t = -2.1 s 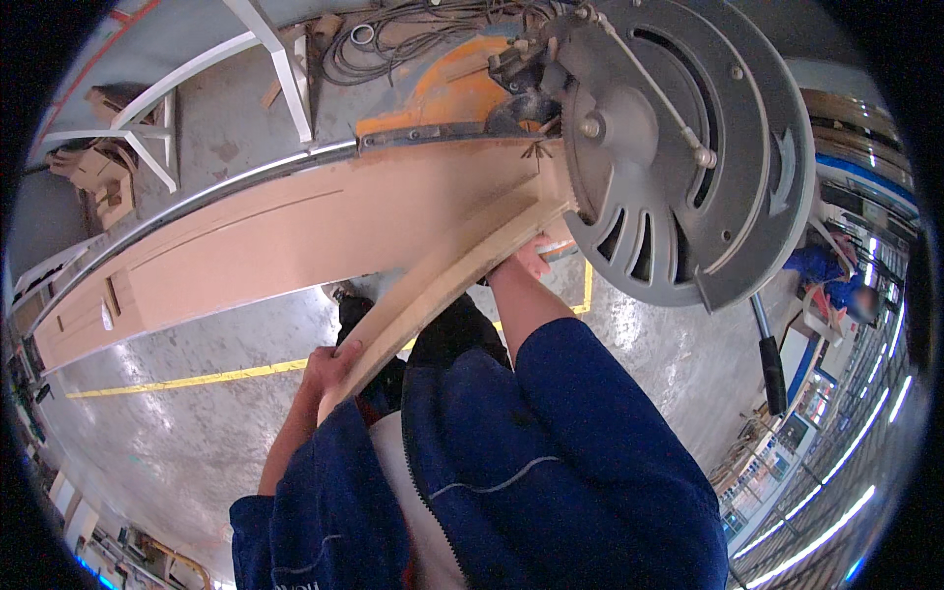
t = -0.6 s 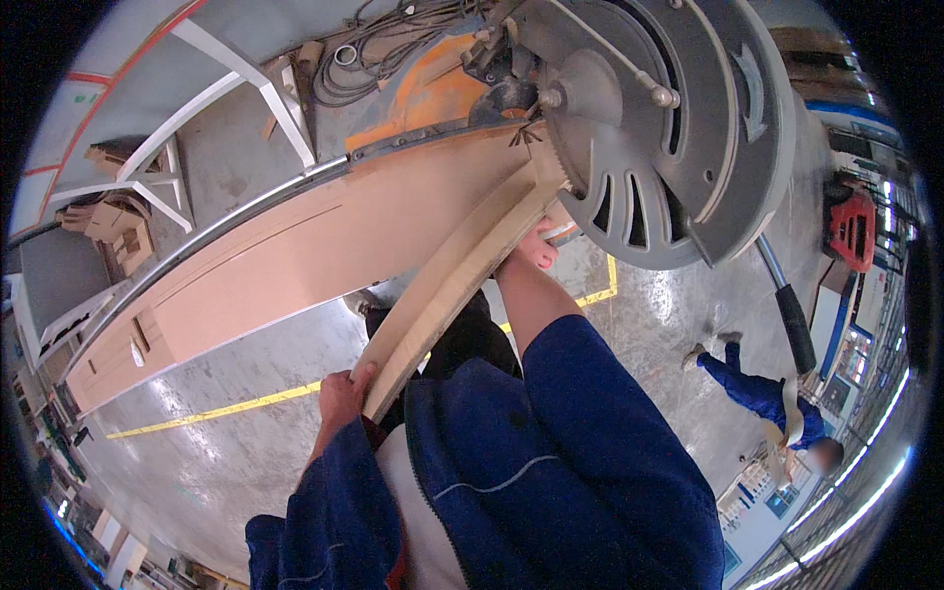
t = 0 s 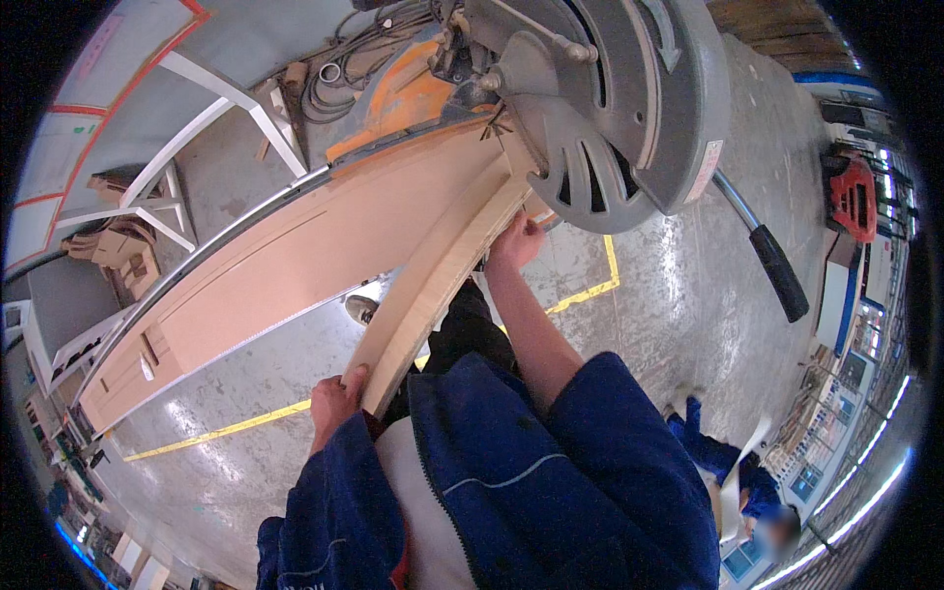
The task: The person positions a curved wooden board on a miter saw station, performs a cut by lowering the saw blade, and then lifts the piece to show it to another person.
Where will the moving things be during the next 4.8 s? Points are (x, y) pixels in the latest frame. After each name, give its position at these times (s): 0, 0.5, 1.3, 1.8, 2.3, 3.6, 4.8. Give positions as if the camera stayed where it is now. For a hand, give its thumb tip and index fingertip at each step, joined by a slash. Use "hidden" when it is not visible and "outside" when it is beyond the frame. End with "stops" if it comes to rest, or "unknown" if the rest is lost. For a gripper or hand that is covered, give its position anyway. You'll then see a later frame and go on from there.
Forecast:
long curved wooden board with L-shaped profile: (431, 273) (421, 275) (357, 280) (318, 283) (297, 304) hidden hidden
left hand: (360, 369)/(349, 391) (359, 371)/(345, 398) (328, 407)/(308, 372) (299, 431)/(290, 407) (289, 475)/(274, 444) unknown
right hand: (518, 210)/(522, 226) (499, 215)/(459, 201) (400, 253)/(363, 255) (390, 213)/(348, 216) (446, 236)/(460, 195) unknown

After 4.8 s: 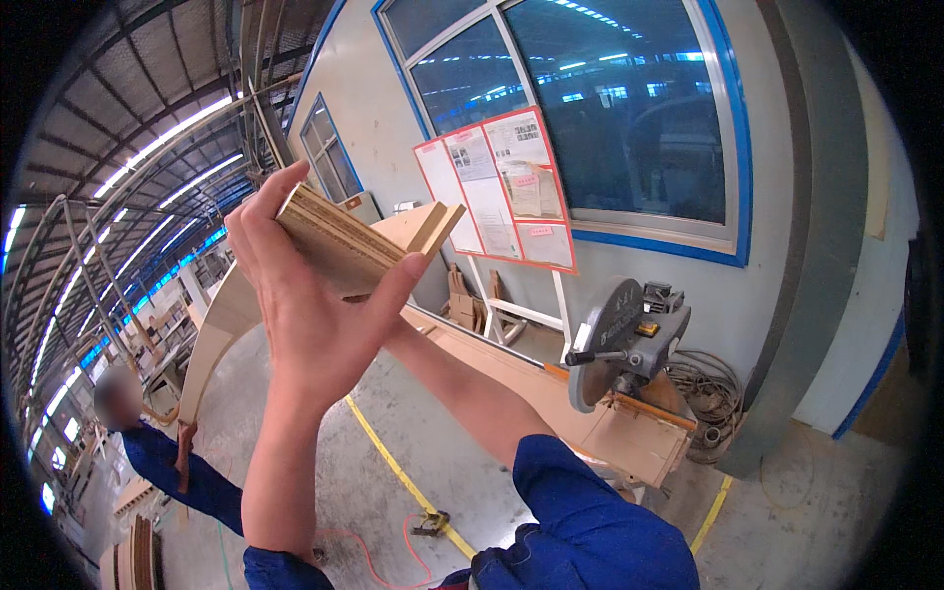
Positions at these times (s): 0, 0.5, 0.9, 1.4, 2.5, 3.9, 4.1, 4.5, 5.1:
long curved wooden board with L-shaped profile: (243, 295) (280, 269) (135, 386) (116, 509) hidden hidden hidden hidden hidden
left hand: (401, 257)/(299, 165) (203, 282)/(149, 196) (83, 472)/(45, 352) unknown
right hand: (299, 310)/(319, 244) (226, 339)/(242, 263) (167, 406)/(172, 322) (140, 504)/(107, 449) unknown

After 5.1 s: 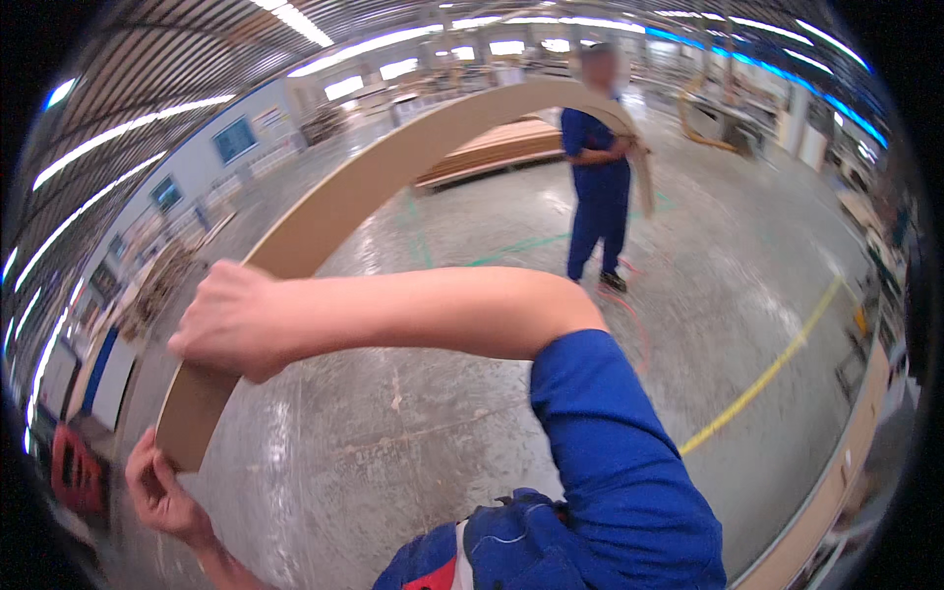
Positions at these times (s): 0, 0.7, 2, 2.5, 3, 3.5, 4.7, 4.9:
long curved wooden board with L-shaped profile: (410, 149) (264, 250) (297, 222) (299, 222) (358, 182) (363, 177) (316, 210) (321, 212)
left hand: (161, 457)/(156, 447) (172, 444)/(165, 445) (140, 454)/(123, 458) (204, 398)/(189, 395) (206, 402)/(197, 399) (201, 399)/(197, 391) (204, 405)/(194, 400) (205, 402)/(196, 399)
right hand: (245, 351)/(222, 344) (247, 330)/(215, 322) (252, 334)/(214, 324) (247, 343)/(213, 332) (240, 351)/(218, 344) stops

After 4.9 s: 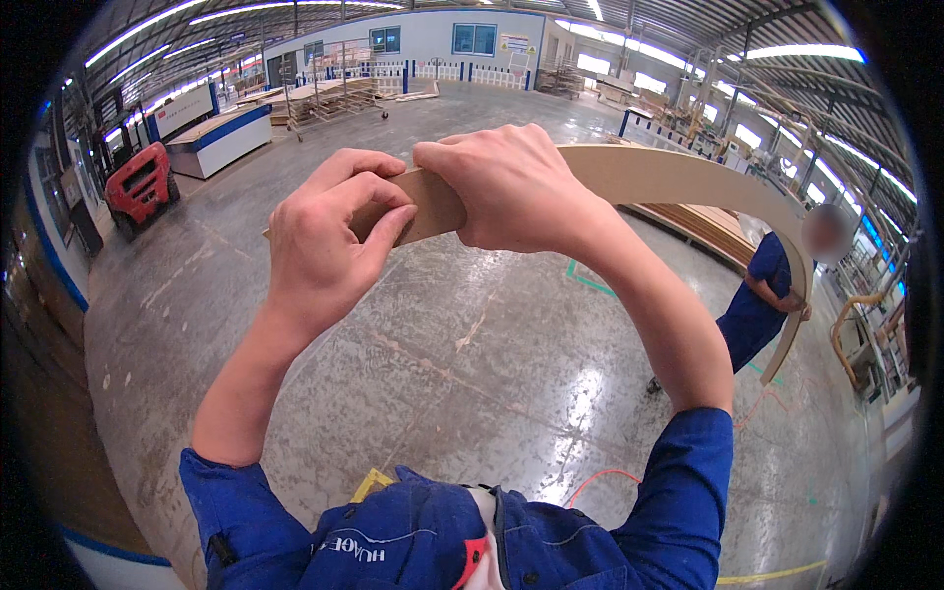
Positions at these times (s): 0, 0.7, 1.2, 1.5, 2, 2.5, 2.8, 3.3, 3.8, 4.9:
long curved wooden board with L-shaped profile: (649, 173) (648, 178) (635, 175) (632, 173) (632, 171) (685, 186) (717, 231) (680, 243) (629, 293) (627, 363)
left hand: (401, 216)/(397, 206) (404, 219)/(400, 210) (402, 216)/(397, 205) (409, 224)/(404, 218) (409, 221)/(397, 219) (444, 186)/(415, 173) (435, 180)/(411, 180) (371, 297)/(396, 252) (413, 324)/(447, 305) (363, 337)/(369, 322)
right hand: (469, 205)/(450, 177) (466, 208)/(445, 183) (476, 208)/(452, 179) (476, 204)/(453, 177) (477, 202)/(453, 175) (496, 170)/(471, 131) (506, 186)/(484, 143) (425, 300)/(437, 297) (449, 326)/(457, 325) (731, 367)/(714, 351)

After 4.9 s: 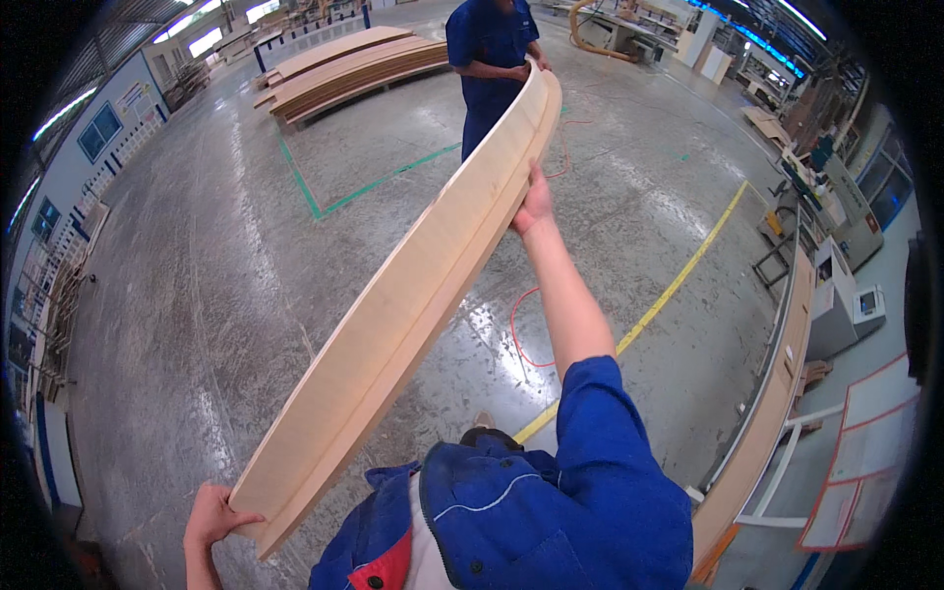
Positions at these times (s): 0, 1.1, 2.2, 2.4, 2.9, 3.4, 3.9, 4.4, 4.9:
long curved wooden board with L-shaped profile: (435, 273) (412, 171) (438, 156) (439, 160) (449, 168) (462, 168) (470, 162) (479, 174) (504, 167)
left hand: (262, 522)/(249, 503) (408, 137)/(431, 156) (321, 187)/(330, 221) (311, 189)/(322, 218) (318, 170)/(326, 197) (327, 165)/(337, 192) (327, 155)/(335, 184) (393, 121)/(400, 152) (548, 140)/(551, 170)
right hand: (533, 159)/(499, 160) (340, 271)/(334, 269) (492, 134)/(484, 131) (494, 143)/(488, 138) (509, 168)/(508, 164) (522, 174)/(521, 171) (524, 172)/(526, 167) (506, 169)/(514, 168) (444, 180)/(450, 173)

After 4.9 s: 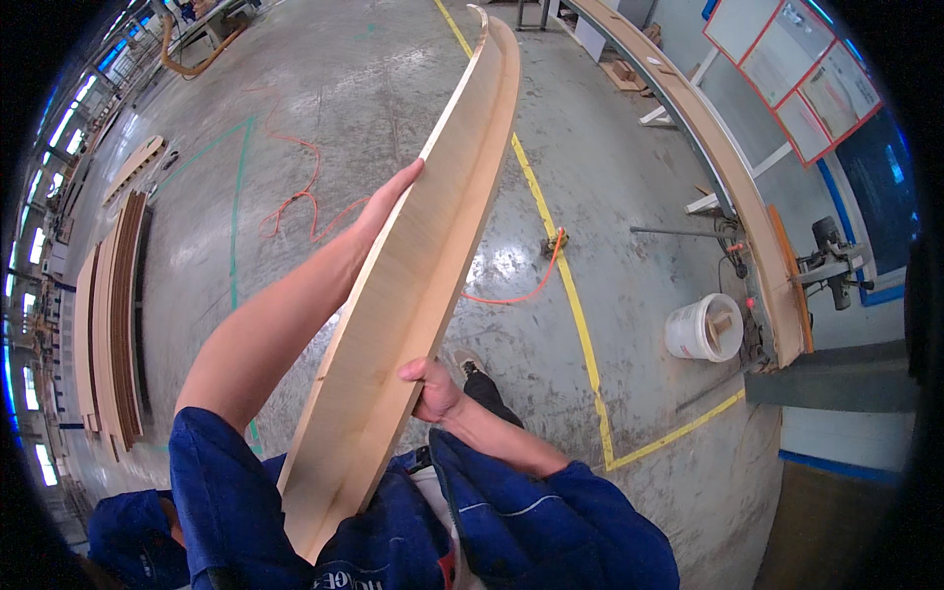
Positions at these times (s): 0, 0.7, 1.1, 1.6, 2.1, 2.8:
long curved wooden board with L-shaped profile: (420, 258) (472, 261) (489, 284) (523, 334) (567, 319) (603, 316)
left hand: (417, 159)/(453, 185) (401, 378)/(413, 371) (394, 470)/(402, 439) (472, 388)/(466, 358) (577, 353)/(560, 346) (551, 449)/(550, 429)
right hand: (401, 369)/(372, 344) (528, 166)/(499, 172) (504, 246)/(482, 248) (524, 348)/(500, 344) (519, 446)/(499, 438) (665, 479)/(663, 480)

